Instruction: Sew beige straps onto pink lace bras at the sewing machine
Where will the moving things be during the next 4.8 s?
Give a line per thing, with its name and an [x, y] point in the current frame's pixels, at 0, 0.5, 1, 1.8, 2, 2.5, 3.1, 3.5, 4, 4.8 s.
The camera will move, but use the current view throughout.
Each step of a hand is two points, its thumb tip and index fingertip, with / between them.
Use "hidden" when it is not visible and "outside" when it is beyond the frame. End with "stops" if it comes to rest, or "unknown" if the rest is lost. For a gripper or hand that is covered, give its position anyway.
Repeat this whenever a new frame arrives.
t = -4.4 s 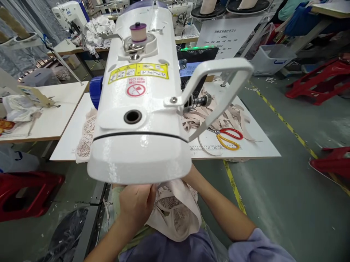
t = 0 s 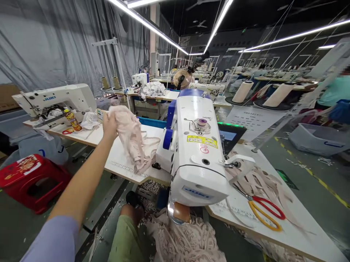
pink lace bra: [131, 137] [85, 169] [126, 253] [169, 246] [177, 248] [174, 246] [176, 248] [180, 244] [185, 247] [185, 246]
left hand: [113, 111]/[114, 112] [95, 159]/[93, 156] [87, 229]/[84, 227] [142, 241]/[144, 239] [173, 233]/[177, 227] [186, 247]/[180, 258] [183, 246]/outside [184, 241]/[186, 249] [180, 239]/[182, 247] [178, 234]/[174, 243]

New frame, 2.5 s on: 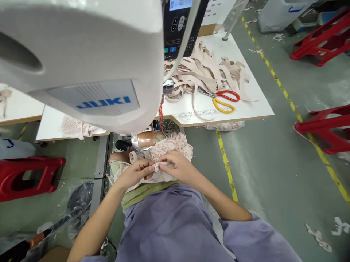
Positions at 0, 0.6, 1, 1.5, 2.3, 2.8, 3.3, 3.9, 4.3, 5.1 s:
pink lace bra: [147, 170] [147, 172] [149, 169] [154, 167] [154, 167] [158, 162] [156, 167] [149, 173] [150, 168] [151, 165]
red and yellow scissors: [223, 100] [223, 100] [223, 100] [223, 100] [223, 100] [223, 100] [221, 99] [248, 134] [177, 191] [173, 186]
left hand: [155, 167]/[154, 174] [153, 168]/[153, 178] [152, 165]/[157, 167] [148, 165]/[153, 168] [145, 163]/[145, 169] [150, 163]/[150, 167] [149, 164]/[147, 166] [144, 167]/[146, 168] [149, 169]/[151, 171] [150, 171]/[152, 170]
right hand: [159, 165]/[159, 165] [153, 164]/[151, 167] [169, 155]/[168, 162] [184, 149]/[183, 157] [215, 109]/[217, 99] [215, 105]/[219, 95] [221, 105]/[217, 100] [248, 141]/[258, 133] [186, 202]/[169, 177] [176, 196]/[163, 169]

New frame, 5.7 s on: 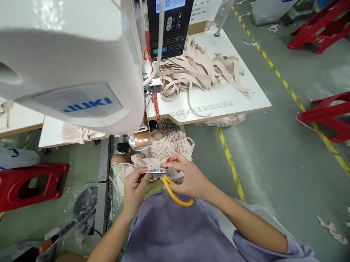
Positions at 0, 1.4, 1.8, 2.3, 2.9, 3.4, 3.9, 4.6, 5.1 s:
pink lace bra: [150, 163] [152, 169] [148, 168] [137, 173] [139, 170] [139, 165] [142, 168] [147, 172] [176, 202]
red and yellow scissors: [172, 182] [215, 103] [212, 97] stops
thread snips on red cord: hidden hidden hidden hidden [162, 172] [138, 175] [150, 160] [210, 138] hidden
left hand: [150, 173]/[151, 171] [136, 165]/[139, 172] [112, 178]/[110, 178] [109, 172]/[109, 169] [124, 173]/[124, 170] [123, 173]/[124, 171] [132, 176]/[131, 175] [139, 185]/[146, 188] [169, 176]/[180, 169]
right hand: [166, 185]/[160, 166] [211, 106]/[215, 94] [165, 126]/[160, 135] unknown

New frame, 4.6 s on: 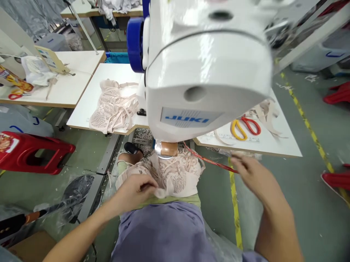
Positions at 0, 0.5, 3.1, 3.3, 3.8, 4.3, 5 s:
pink lace bra: [164, 178] [204, 219] [171, 175] [166, 172] [164, 176] [171, 176] [167, 185]
left hand: [155, 189]/[160, 193] [205, 192]/[218, 189] [160, 149]/[152, 161] [153, 146]/[155, 152] [157, 150]/[160, 151] [161, 152]/[164, 153] [159, 158]/[166, 157]
right hand: [236, 154]/[240, 161] [214, 202]/[206, 202] unknown

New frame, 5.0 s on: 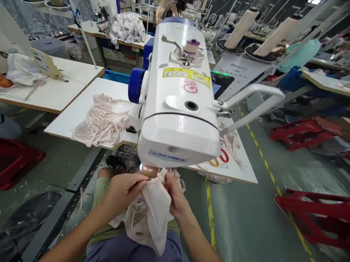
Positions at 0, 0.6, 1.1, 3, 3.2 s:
pink lace bra: [149, 211] [150, 220] [152, 222] [146, 198] [149, 200]
left hand: [144, 180]/[150, 180] [144, 200]/[145, 207] [145, 215]/[151, 216] [129, 206]/[128, 191] [144, 213]/[144, 195]
right hand: [168, 172]/[156, 175] [158, 224]/[156, 225] [157, 232]/[153, 236] [151, 217]/[147, 220] [163, 217]/[156, 216]

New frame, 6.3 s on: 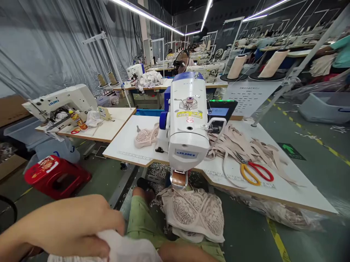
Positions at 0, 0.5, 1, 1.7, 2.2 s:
pink lace bra: [123, 249] [163, 209] [175, 208] [174, 207] [176, 202]
left hand: [103, 248]/[117, 238] [141, 233]/[146, 231] [170, 211]/[172, 210] [181, 197]/[178, 207] [177, 198]/[178, 203]
right hand: [153, 259]/[154, 260] [214, 229]/[202, 220] [197, 205]/[196, 206] [187, 202]/[188, 197] [201, 197]/[199, 203]

